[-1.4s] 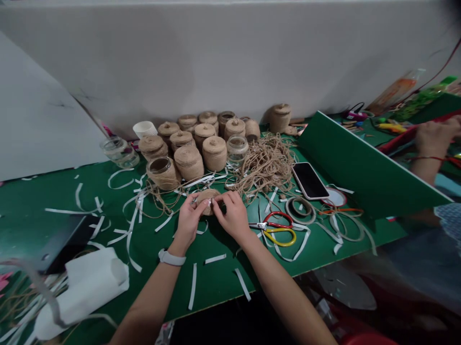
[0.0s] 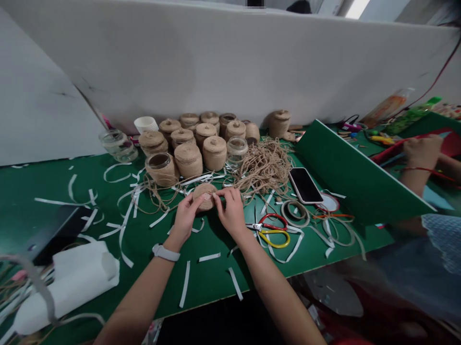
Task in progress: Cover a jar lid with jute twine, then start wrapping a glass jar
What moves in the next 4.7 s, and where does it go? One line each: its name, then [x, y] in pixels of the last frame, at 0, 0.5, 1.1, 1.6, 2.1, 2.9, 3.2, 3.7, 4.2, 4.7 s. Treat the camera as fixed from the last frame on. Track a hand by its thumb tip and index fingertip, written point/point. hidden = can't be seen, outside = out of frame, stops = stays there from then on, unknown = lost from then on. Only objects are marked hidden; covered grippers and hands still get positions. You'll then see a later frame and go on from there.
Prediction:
jute-covered round jar lid: [205, 196] [206, 198] [206, 202] [206, 199] [204, 200] [190, 202] [191, 201] [195, 201] [197, 202] [199, 202]
left hand: [207, 196]/[206, 191] [210, 197]/[208, 194] [209, 198]/[207, 195] [208, 196]/[206, 193] [205, 196]/[203, 193] [190, 198]/[189, 198] [191, 198]/[190, 196] [194, 198]/[194, 196] [192, 197]/[196, 197] [200, 200]/[198, 198]
right hand: [216, 196]/[214, 196] [216, 196]/[215, 197] [216, 197]/[214, 198] [216, 196]/[216, 197] [213, 198]/[212, 198] [274, 137]/[272, 135] [235, 165]/[239, 163] [208, 198]/[208, 198] [207, 201]/[209, 203] [207, 202]/[207, 203]

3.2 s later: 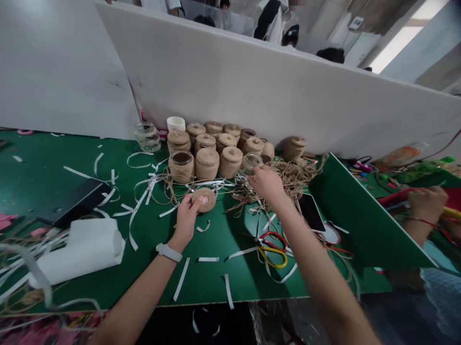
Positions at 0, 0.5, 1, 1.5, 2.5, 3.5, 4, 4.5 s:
jute-covered round jar lid: [203, 199] [207, 201] [209, 202] [210, 203] [213, 204] [212, 207] [208, 201] [210, 202]
left hand: [205, 197]/[203, 195] [208, 198]/[206, 196] [206, 197]/[208, 197] [212, 201]/[210, 199] [217, 205]/[213, 199] [217, 207]/[214, 199] [213, 200]/[206, 196] [212, 200]/[206, 197]
right hand: [250, 177]/[253, 176] [219, 200]/[219, 201] [219, 203]/[219, 206] [217, 204]/[217, 206] [219, 204]/[219, 205] [220, 204]/[220, 206] [289, 199]/[297, 196] [297, 207]/[314, 211]

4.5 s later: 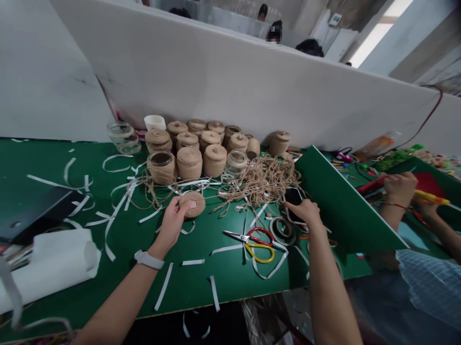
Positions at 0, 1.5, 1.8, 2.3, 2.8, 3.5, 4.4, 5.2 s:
smartphone in a pale case: [295, 203] [316, 196] [316, 196] [314, 194] [315, 196] [313, 194] [299, 196] [302, 195]
left hand: [194, 201]/[188, 199] [196, 201]/[192, 196] [197, 201]/[189, 199] [194, 206]/[193, 201] [194, 203]/[189, 199] [194, 207]/[190, 203] [195, 205]/[191, 203] [201, 197]/[198, 196]
right hand: [283, 202]/[299, 204] [304, 201]/[325, 194] [301, 203]/[324, 194] [305, 196]/[324, 192] [314, 195]/[324, 192] [309, 196]/[323, 191] [307, 187]/[302, 194] [263, 199]/[261, 191]

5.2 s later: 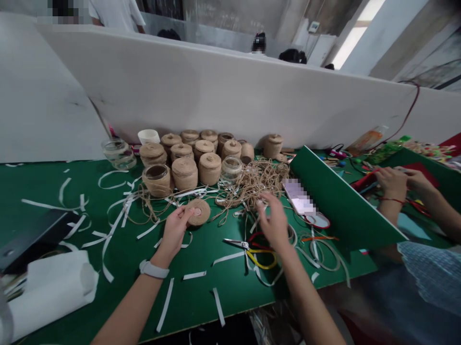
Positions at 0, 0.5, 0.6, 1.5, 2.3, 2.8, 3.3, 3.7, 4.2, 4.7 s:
left hand: [199, 207]/[197, 206] [191, 207]/[188, 206] [191, 208]/[187, 207] [195, 211]/[193, 206] stops
right hand: [261, 204]/[259, 196] [306, 212]/[313, 204] [307, 212]/[313, 204] [297, 202]/[308, 195] [292, 200]/[311, 183] [294, 193]/[310, 189] [299, 194]/[305, 191] [302, 193]/[307, 194] [308, 186]/[309, 196] unknown

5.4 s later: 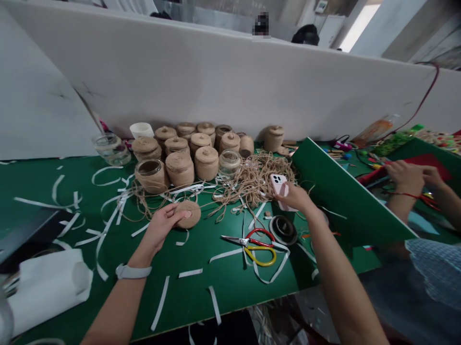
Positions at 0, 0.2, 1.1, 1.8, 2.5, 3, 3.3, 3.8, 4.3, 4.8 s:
jute-covered round jar lid: [187, 214] [187, 214] [185, 212] [186, 213] [186, 214] [177, 207] [179, 209] [179, 210] [183, 211] [189, 213]
smartphone in a pale case: [284, 192] [299, 190] [304, 192] [303, 191] [303, 191] [302, 191] [302, 191] [302, 191] [297, 196] [296, 197]
left hand: [192, 213]/[188, 205] [191, 212]/[187, 205] [190, 210]/[184, 206] [192, 210]/[187, 203] [191, 210]/[187, 203] [182, 205]/[179, 200] [182, 206]/[180, 201] [183, 207]/[179, 202] [190, 212]/[182, 202] [193, 211]/[188, 204]
right hand: [273, 196]/[281, 187] [299, 186]/[296, 186] [316, 174]/[305, 180] [302, 188]/[306, 179] [307, 179]/[307, 179] [305, 185]/[305, 179] [305, 190]/[306, 180] [318, 176]/[303, 181] [308, 170]/[303, 183] [204, 209]/[205, 192]

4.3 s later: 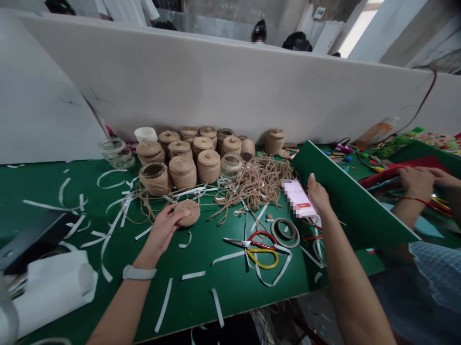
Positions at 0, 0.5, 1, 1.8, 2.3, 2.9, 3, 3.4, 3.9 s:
jute-covered round jar lid: [187, 213] [192, 215] [193, 215] [200, 218] [200, 218] [197, 215] stops
left hand: [193, 214]/[185, 204] [196, 213]/[191, 206] [199, 213]/[193, 206] [205, 224]/[200, 206] [204, 223]/[201, 203] [201, 219]/[198, 201] [200, 218]/[198, 201] [199, 218]/[198, 201] [200, 212]/[196, 199]
right hand: [310, 172]/[304, 185] [207, 211]/[208, 194] [202, 212]/[203, 210] [206, 206]/[206, 211] [204, 207]/[205, 212] [200, 213]/[201, 215] [200, 214]/[200, 216] [199, 214]/[200, 215] [201, 211]/[200, 212]

